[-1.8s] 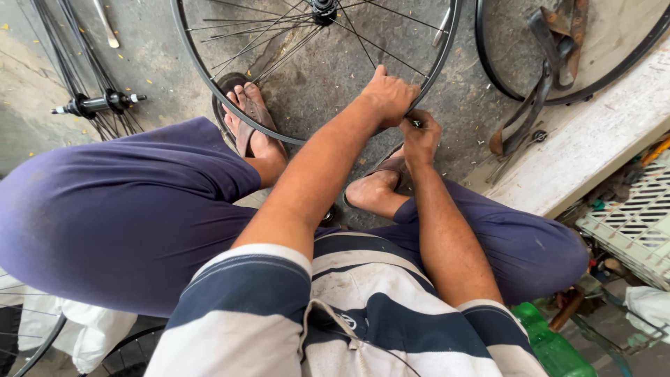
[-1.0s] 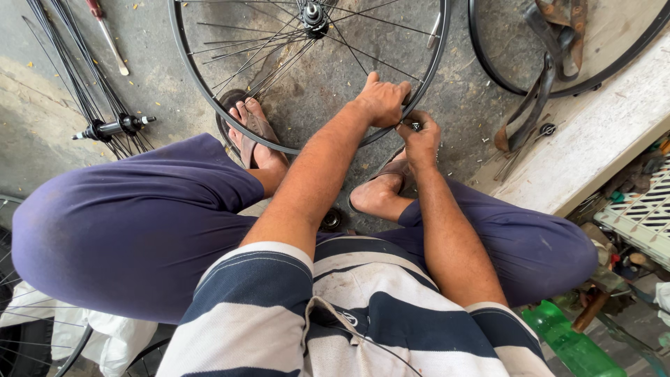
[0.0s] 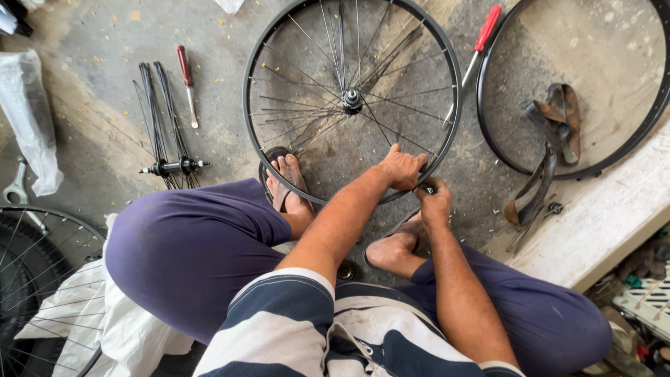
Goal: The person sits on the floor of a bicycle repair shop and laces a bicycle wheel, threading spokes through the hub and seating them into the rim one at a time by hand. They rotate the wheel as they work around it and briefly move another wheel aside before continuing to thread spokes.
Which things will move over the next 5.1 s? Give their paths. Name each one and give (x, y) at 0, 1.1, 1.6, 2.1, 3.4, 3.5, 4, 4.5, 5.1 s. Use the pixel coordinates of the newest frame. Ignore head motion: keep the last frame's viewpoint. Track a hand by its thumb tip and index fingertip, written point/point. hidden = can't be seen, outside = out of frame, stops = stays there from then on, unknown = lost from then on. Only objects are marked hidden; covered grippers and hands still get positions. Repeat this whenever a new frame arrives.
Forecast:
left hand: (414, 182)/(419, 168) (411, 180)/(417, 171) (341, 118)/(341, 108) (365, 120)/(360, 125) (307, 113)/(297, 121) (324, 130)/(306, 136) (361, 180)/(351, 170) (397, 167)/(387, 164) (405, 171)/(396, 173)
right hand: (415, 189)/(421, 180) (417, 191)/(420, 182) (394, 184)/(394, 198) (410, 177)/(407, 191) (402, 171)/(399, 186) (395, 174)/(400, 189) (387, 181)/(400, 190) (387, 181)/(395, 185) (425, 190)/(425, 186)

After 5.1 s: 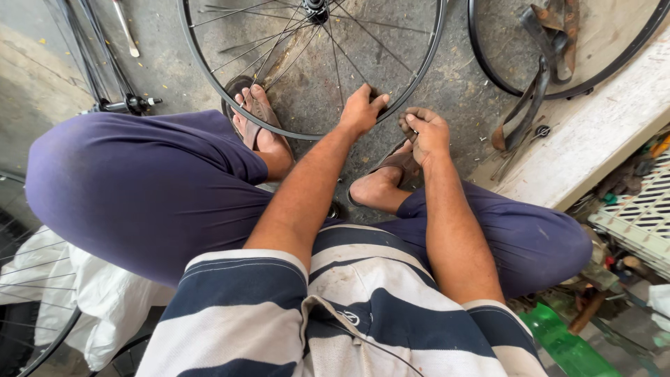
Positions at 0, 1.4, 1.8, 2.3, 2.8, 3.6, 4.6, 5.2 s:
black spoked bicycle wheel: (315, 13) (319, 33) (319, 27) (318, 4) (315, 2) (315, 3) stops
small metal spoke key: hidden (404, 123) (403, 120) (395, 117) (389, 115) (389, 114) (394, 116) (389, 119)
left hand: (387, 94)/(377, 97) (385, 96)/(378, 96) (379, 95)/(372, 96) (375, 110)/(378, 100) stops
right hand: (409, 115)/(409, 111) (392, 122)/(395, 118) (388, 121)/(390, 118) (378, 118)/(384, 110) (375, 117)/(382, 109) (378, 116)/(376, 109) (382, 114)/(381, 111) (377, 118)/(376, 114)

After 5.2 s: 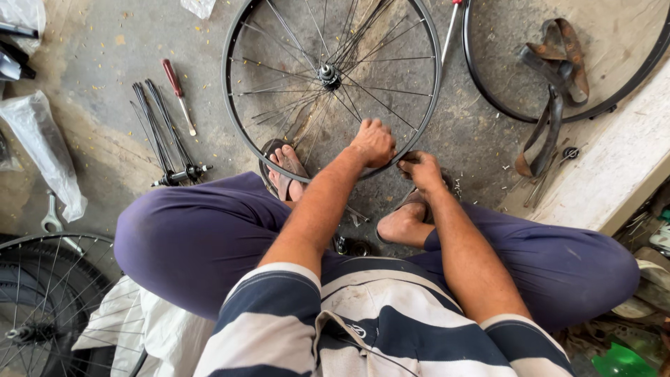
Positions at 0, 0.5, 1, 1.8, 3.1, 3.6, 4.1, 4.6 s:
black spoked bicycle wheel: (330, 78) (328, 76) (330, 69) (348, 83) (345, 83) (343, 81) stops
small metal spoke key: (410, 160) (404, 160) (419, 141) (441, 160) (437, 158) stops
left hand: (395, 150)/(390, 146) (370, 152)/(363, 148) (354, 156)/(347, 148) (413, 144)/(408, 138) (414, 142)/(407, 141) (413, 141)/(406, 141) (409, 138)/(402, 138) (418, 144)/(422, 127)
right hand: (398, 160)/(398, 157) (394, 158)/(393, 155) (411, 140)/(411, 133) (428, 159)/(429, 154) (423, 157)/(425, 154) (422, 156)/(423, 153) stops

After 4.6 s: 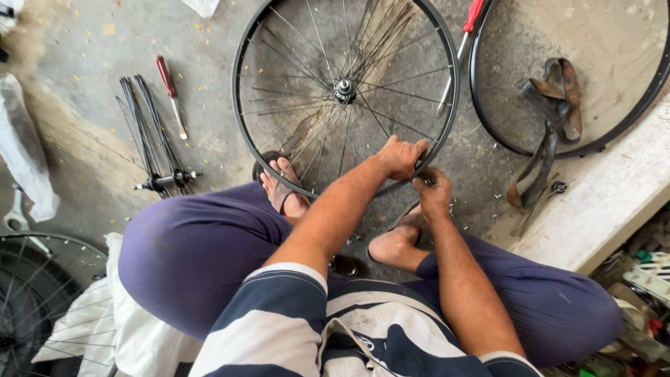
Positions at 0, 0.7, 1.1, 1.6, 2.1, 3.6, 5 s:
black spoked bicycle wheel: (344, 92) (346, 94) (347, 94) (346, 93) (344, 94) (364, 125) (352, 137)
left hand: (416, 168)/(421, 151) (410, 168)/(416, 157) (410, 169)/(415, 157) (408, 168)/(414, 157) (407, 169)/(416, 157) (397, 165)/(394, 159) (358, 155)/(346, 152)
right hand: (415, 179)/(418, 171) (410, 180)/(416, 174) (409, 181)/(416, 175) (409, 180)/(415, 173) (409, 181)/(416, 174) (418, 179)/(414, 173) (484, 196)/(489, 188)

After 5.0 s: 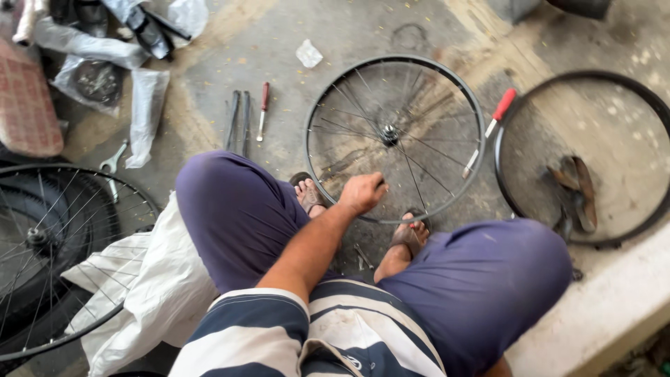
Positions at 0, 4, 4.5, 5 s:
rusty chrome motorcycle wheel: hidden (279, 37) (262, 42) (246, 46)
left hand: (388, 187)/(379, 184) (239, 45)/(221, 42) unknown
right hand: (497, 262)/(503, 257) (545, 142)/(549, 140) (428, 135)/(432, 116) (303, 144)/(289, 118)

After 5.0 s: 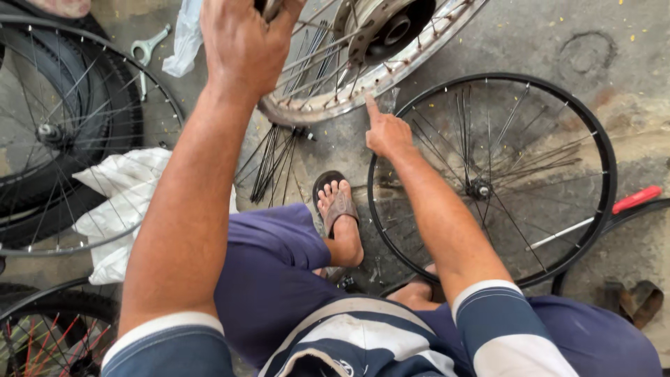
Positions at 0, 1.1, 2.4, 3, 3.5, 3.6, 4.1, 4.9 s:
rusty chrome motorcycle wheel: (377, 31) (371, 4) (353, 62) (362, 31) outside outside (370, 4) (351, 30)
left hand: outside (346, 75)/outside (320, 95)/outside (330, 72)/outside (358, 60)/outside (374, 58)/outside (354, 68)/outside (353, 12)/outside
right hand: (374, 133)/(372, 91) (311, 164)/(314, 135) (417, 32)/(428, 23) (336, 138)/(337, 117) (364, 109)/(371, 93) (358, 108)/(372, 96) (307, 149)/(315, 128) (326, 151)/(332, 119)

